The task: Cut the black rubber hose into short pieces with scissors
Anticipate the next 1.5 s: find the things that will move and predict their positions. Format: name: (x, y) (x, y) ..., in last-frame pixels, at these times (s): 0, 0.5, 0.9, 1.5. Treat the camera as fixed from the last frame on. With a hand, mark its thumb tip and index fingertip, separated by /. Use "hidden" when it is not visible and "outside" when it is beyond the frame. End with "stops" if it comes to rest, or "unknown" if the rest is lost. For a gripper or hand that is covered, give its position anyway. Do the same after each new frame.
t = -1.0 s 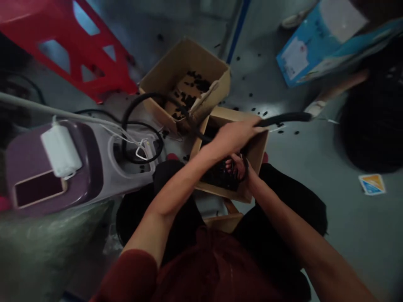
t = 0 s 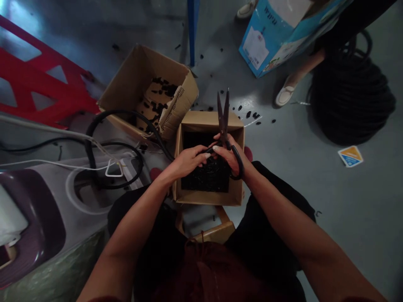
black rubber hose: (150, 127) (146, 118) (140, 120) (140, 121)
black-handled scissors: (225, 137) (219, 153) (218, 157) (219, 161)
left hand: (210, 155)/(211, 155) (194, 143)/(197, 134) (192, 142)/(196, 133) (196, 144)/(200, 136)
right hand: (214, 149)/(216, 140) (209, 161)/(210, 154) (208, 164)/(208, 157) (206, 169)/(208, 159)

